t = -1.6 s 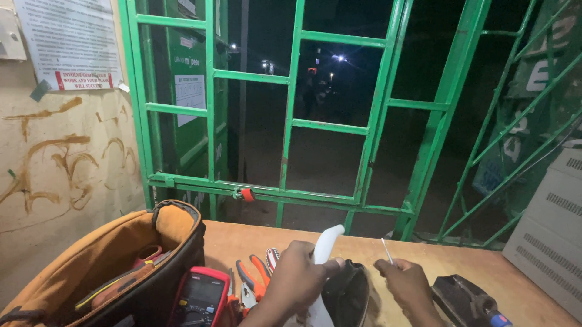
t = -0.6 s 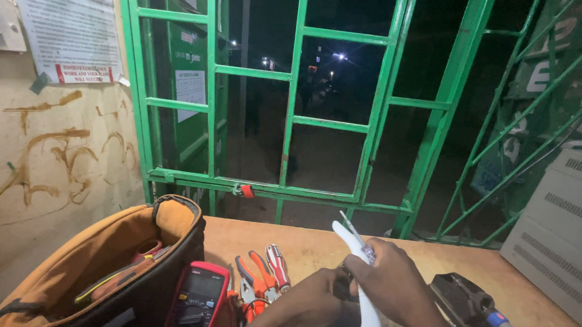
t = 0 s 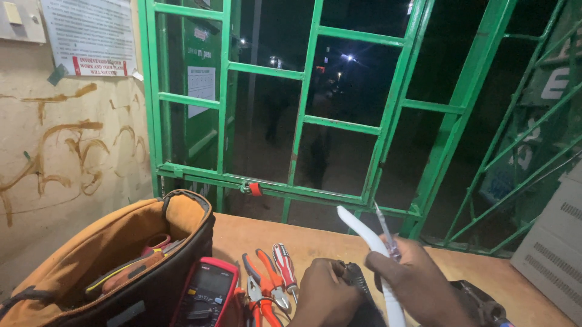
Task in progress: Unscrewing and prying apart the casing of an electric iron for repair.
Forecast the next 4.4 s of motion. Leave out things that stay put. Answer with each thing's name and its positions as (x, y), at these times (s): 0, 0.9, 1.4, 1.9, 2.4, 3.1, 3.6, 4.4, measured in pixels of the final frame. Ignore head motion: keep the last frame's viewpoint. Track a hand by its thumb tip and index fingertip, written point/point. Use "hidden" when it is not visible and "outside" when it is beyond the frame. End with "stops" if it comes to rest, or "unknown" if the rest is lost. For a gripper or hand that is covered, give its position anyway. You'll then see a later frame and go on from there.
white plastic iron handle cover: (384, 268) (373, 278) (377, 281) (425, 270) (550, 248) (519, 286) (476, 300) (448, 271)
black electric iron body: (360, 295) (325, 278) (327, 283) (329, 283) (332, 282) (347, 305) (350, 313) (350, 313)
small clear tester screwdriver: (389, 241) (393, 295) (397, 298) (451, 297) hidden hidden hidden hidden
white braided power cord: hidden hidden hidden outside outside (413, 322) (419, 313) (391, 260)
left hand: (356, 276)/(347, 292) (368, 321)/outside outside/(375, 306) outside outside (365, 309)/(381, 301) (397, 301)/(387, 319) (372, 279)/(366, 301)
right hand: (367, 259)/(373, 266) (363, 287)/(357, 296) (367, 294)/(361, 303) (417, 313)/(433, 322) (555, 301)/(562, 313) (518, 290)/(496, 300) (460, 292)/(458, 310) (441, 260)/(444, 277)

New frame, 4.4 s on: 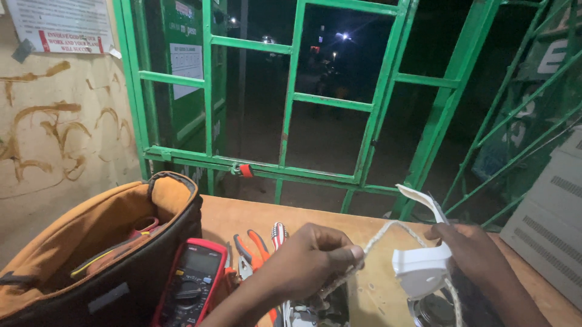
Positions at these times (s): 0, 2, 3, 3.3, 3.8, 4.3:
white plastic iron handle cover: (436, 241) (403, 254) stops
black electric iron body: (323, 304) (323, 304) (323, 304) (323, 304) (323, 304) (352, 287)
red and white screwdriver: (279, 238) (279, 238) (284, 234) (290, 231) (374, 266) (411, 252)
white braided power cord: (382, 233) (378, 263) stops
left hand: (361, 250)/(355, 272) (318, 307)/(320, 253) (284, 255)/(280, 244) (289, 242)/(284, 238) (351, 265)/(364, 247) (362, 275)/(342, 239)
right hand: (431, 232)/(433, 249) outside/(381, 308) (385, 292)/(379, 296) (381, 276)/(386, 291) (373, 242)/(365, 249) (417, 238)/(404, 230)

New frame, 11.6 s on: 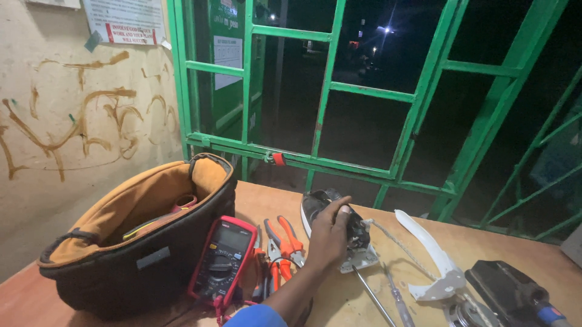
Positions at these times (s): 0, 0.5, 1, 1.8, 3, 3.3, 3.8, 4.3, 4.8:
orange and black screwdriver: hidden hidden (386, 310) (389, 278) (395, 280) (387, 274) (393, 277) (389, 276) (386, 283)

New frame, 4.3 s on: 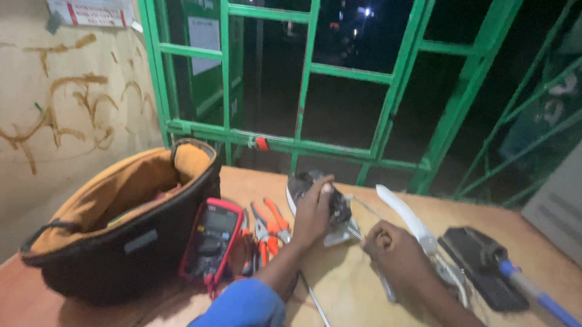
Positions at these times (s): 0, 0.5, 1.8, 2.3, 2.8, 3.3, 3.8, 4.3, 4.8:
orange and black screwdriver: (366, 242) (363, 248) (354, 249) (355, 244) (357, 242) (365, 246) (358, 250) (355, 249) (350, 251)
left hand: (325, 187)/(334, 178) (328, 191)/(332, 177) (321, 206)/(322, 192) (320, 204)/(323, 190) (320, 204)/(326, 193) (318, 211)/(327, 192) (313, 217)/(324, 192) (313, 218)/(325, 192) (323, 216)/(326, 193)
right hand: (361, 241)/(371, 250) (360, 244)/(364, 260) (355, 246)/(353, 257) (360, 251)/(358, 249) (363, 246)/(359, 251) (354, 244)/(359, 241) (351, 255)/(352, 246) (348, 249)/(348, 244) (341, 246)/(347, 243)

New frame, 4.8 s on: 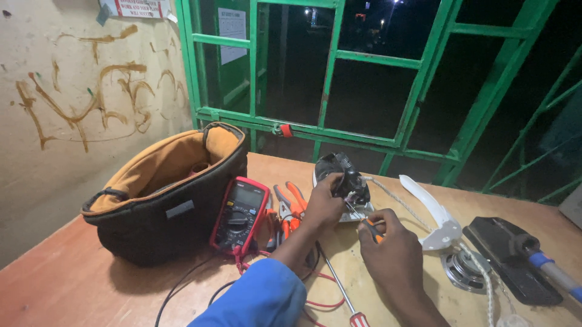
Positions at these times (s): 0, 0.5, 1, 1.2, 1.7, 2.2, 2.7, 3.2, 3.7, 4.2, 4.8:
orange and black screwdriver: (372, 231) (364, 223) (360, 221) (369, 224) (372, 225) (372, 225) (373, 219) (378, 223) (381, 223) (388, 222) (389, 202)
left hand: (345, 199)/(350, 177) (342, 200)/(349, 176) (348, 197)/(350, 178) (343, 199)/(350, 177) (345, 199)/(348, 177) (339, 203)/(353, 177) (350, 190)/(356, 177) (338, 200)/(353, 178) (344, 205)/(349, 188) (355, 203)/(346, 206) (347, 208)/(346, 206)
right hand: (363, 226)/(369, 224) (359, 224)/(367, 215) (366, 224)/(369, 229) (369, 233)/(371, 222) (366, 232)/(373, 221) (366, 220)/(378, 226) (378, 218)/(383, 221) (369, 220)/(382, 216) (374, 227)/(379, 220) (382, 226)/(387, 222) (369, 196)/(368, 205)

